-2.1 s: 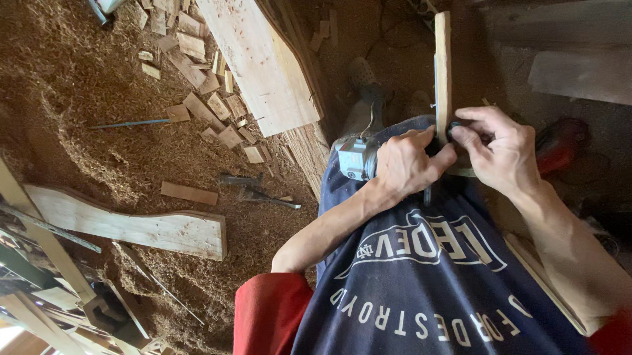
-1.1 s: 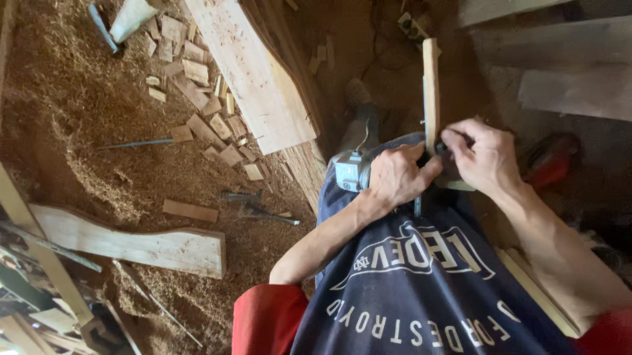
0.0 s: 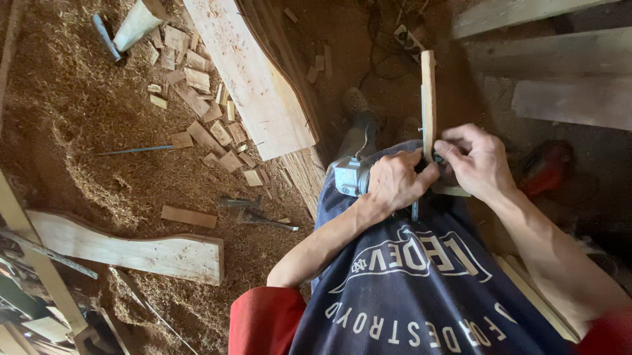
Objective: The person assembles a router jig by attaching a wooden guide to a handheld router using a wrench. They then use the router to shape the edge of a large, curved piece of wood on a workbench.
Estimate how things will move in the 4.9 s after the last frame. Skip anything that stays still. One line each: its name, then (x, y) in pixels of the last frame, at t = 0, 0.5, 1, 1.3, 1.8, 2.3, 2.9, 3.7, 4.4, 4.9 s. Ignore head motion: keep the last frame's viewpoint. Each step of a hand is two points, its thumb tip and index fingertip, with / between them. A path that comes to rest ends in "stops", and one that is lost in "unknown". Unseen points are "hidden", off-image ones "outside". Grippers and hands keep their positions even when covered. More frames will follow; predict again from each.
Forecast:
left hand: (436, 168)/(419, 168) (435, 168)/(420, 165) (425, 165)/(424, 158) (414, 146)/(415, 158) (429, 173)/(418, 172) (428, 169)/(417, 168) (428, 172)/(418, 169) (427, 170)/(421, 167) (425, 179)/(413, 175) (410, 161)/(413, 168)
right hand: (439, 147)/(442, 144) (438, 146)/(444, 141) (438, 150)/(441, 143) (435, 156)/(436, 148) (431, 155)/(437, 154) (436, 161)/(436, 149) (440, 146)/(442, 162) (435, 164)/(439, 147) (434, 150)/(442, 164) (435, 140)/(433, 162)

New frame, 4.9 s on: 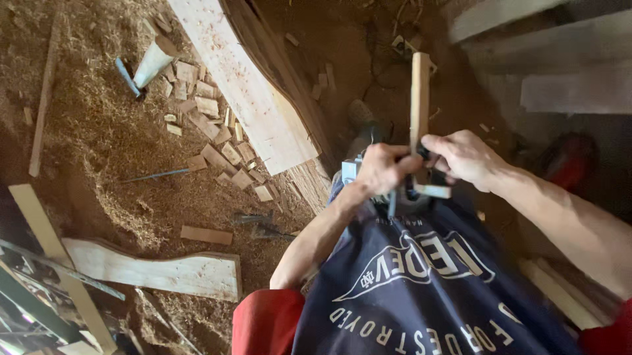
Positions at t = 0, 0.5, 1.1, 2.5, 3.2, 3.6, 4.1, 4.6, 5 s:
handheld trim router: (380, 176) (371, 170) (359, 172) (417, 173) (342, 98) (345, 122) (340, 139) (337, 136) (344, 133)
L-shaped wooden guide: (420, 116) (391, 68) (431, 110) (502, 105) (413, 19) (415, 49) (402, 67) (397, 59) (396, 79)
dark wing nut: (426, 151) (391, 94) (398, 105) (464, 104) (385, 22) (386, 51) (370, 70) (368, 63) (390, 71)
left hand: (407, 161)/(411, 168) (373, 96)/(394, 102) (358, 169)/(358, 134) (419, 178)/(414, 142) (338, 97)/(338, 62) (349, 124)/(345, 90) (334, 138)/(338, 111) (337, 134)/(321, 100) (349, 138)/(341, 107)
right hand: (429, 139)/(431, 161) (366, 212)/(354, 172) (383, 178)/(392, 169) (457, 138)/(447, 130) (379, 53)/(381, 61) (375, 79)/(372, 72) (359, 97)/(363, 88) (376, 95)/(388, 105) (384, 76)/(388, 68)

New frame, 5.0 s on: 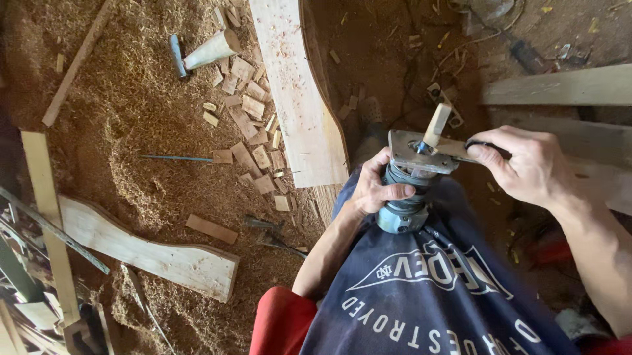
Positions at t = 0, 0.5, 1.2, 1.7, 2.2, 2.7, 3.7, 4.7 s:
handheld trim router: (409, 185) (410, 184) (425, 185) (444, 191) (434, 190) (424, 188) (394, 187) (392, 188)
L-shaped wooden guide: (479, 154) (482, 156) (520, 185) (521, 200) (520, 195) (501, 176) (463, 162) (456, 161)
dark wing nut: (476, 146) (474, 147) (487, 163) (487, 163) (487, 164) (488, 164) (419, 142) (417, 142)
left hand: (413, 192)/(411, 159) (418, 186)/(420, 150) (457, 178)/(438, 156) (471, 197)/(460, 174) (467, 187)/(449, 165) (456, 180)/(437, 163) (397, 166)/(399, 156) (403, 173)/(397, 158)
right hand: (470, 149)/(473, 141) (480, 150)/(477, 143) (518, 168)/(506, 158) (524, 192)/(526, 185) (503, 171)/(494, 166) (490, 174)/(490, 157) (406, 188)/(414, 155) (403, 182)/(404, 163)

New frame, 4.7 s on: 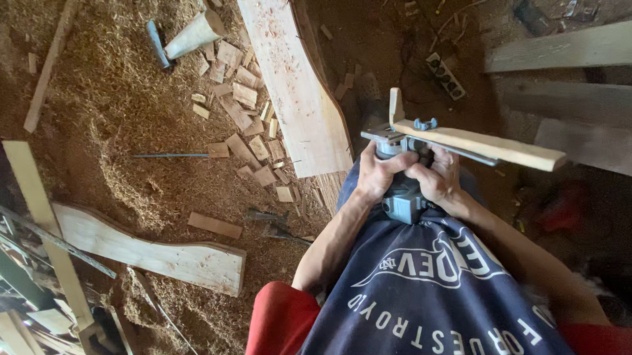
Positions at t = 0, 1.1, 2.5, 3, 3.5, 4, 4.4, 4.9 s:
handheld trim router: (401, 176) (400, 178) (400, 178) (399, 175) (412, 177) (407, 182) (414, 179) (416, 177)
L-shaped wooden guide: (469, 142) (474, 156) (469, 149) (486, 143) (505, 138) (499, 139) (507, 138) (507, 136)
dark wing nut: (426, 124) (428, 134) (423, 128) (435, 127) (468, 129) (453, 132) (469, 129) (472, 127)
left hand: (413, 159)/(405, 142) (410, 164)/(391, 133) (409, 159)/(394, 134) (418, 170)/(393, 137) (437, 170)/(411, 147) (432, 173)/(407, 150) (441, 172)/(416, 152) (446, 171)/(415, 149)
right hand: (413, 168)/(413, 148) (418, 162)/(408, 155) (413, 161)/(403, 150) (423, 174)/(410, 146) (447, 150)/(443, 149) (431, 160)/(434, 147) (446, 159)/(440, 148) (449, 153)/(443, 142)

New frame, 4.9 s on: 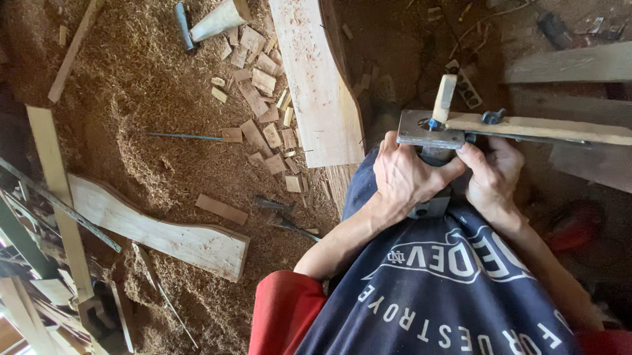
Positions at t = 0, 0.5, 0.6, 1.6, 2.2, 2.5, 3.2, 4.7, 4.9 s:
handheld trim router: (431, 166) (425, 173) (426, 174) (430, 170) (431, 172) (428, 172) (430, 171) (449, 164) (447, 162)
dark wing nut: (493, 117) (485, 119) (487, 121) (491, 117) (491, 120) (489, 119) (491, 119) (525, 126) (520, 122)
left hand: (462, 160)/(432, 136) (453, 160)/(428, 135) (453, 162)/(427, 134) (457, 156)/(437, 134) (458, 158)/(440, 138) (457, 160)/(438, 137) (458, 162)/(441, 140) (475, 174)/(458, 134) (471, 171)/(455, 130)
right hand: (466, 143)/(461, 132) (479, 140)/(473, 142) (484, 134)/(479, 132) (480, 131)/(478, 137) (476, 146)/(472, 130) (459, 141)/(461, 139) (462, 142)/(465, 131) (535, 123)/(544, 120) (524, 123)/(522, 116)

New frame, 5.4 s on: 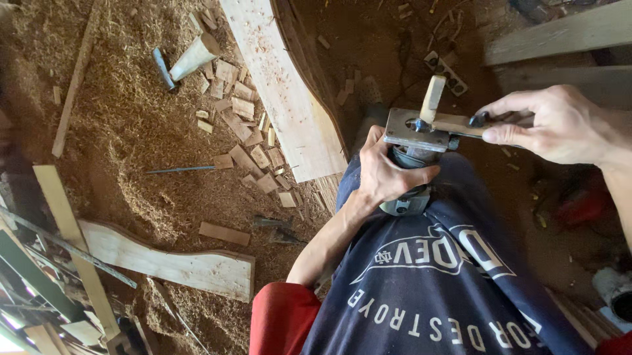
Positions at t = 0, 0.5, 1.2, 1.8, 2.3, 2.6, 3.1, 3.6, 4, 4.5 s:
handheld trim router: (411, 166) (413, 165) (412, 165) (416, 166) (413, 159) (421, 153) (421, 139) (403, 116) (426, 53) (421, 44)
L-shaped wooden guide: (489, 128) (490, 126) (513, 139) (519, 151) (504, 132) (507, 121) (501, 118) (491, 118) (472, 134) (450, 80)
dark wing nut: (479, 120) (490, 115) (483, 120) hidden hidden hidden hidden hidden hidden hidden
left hand: (433, 171)/(416, 136) (434, 169)/(416, 132) (435, 173)/(418, 135) (439, 177)/(420, 127) (431, 176)/(420, 127) (442, 172)/(412, 134) (437, 159)/(417, 111) (431, 130)/(438, 81) (441, 100)/(483, 88) outside
right hand: (487, 140)/(487, 117) (478, 124)/(481, 114) (490, 134)/(477, 115) (487, 143)/(508, 130) (502, 120)/(524, 123) (505, 110)/(513, 121) (502, 105)/(510, 114) (514, 62)/(497, 74) (455, 56)/(419, 74) (400, 97)/(394, 65)

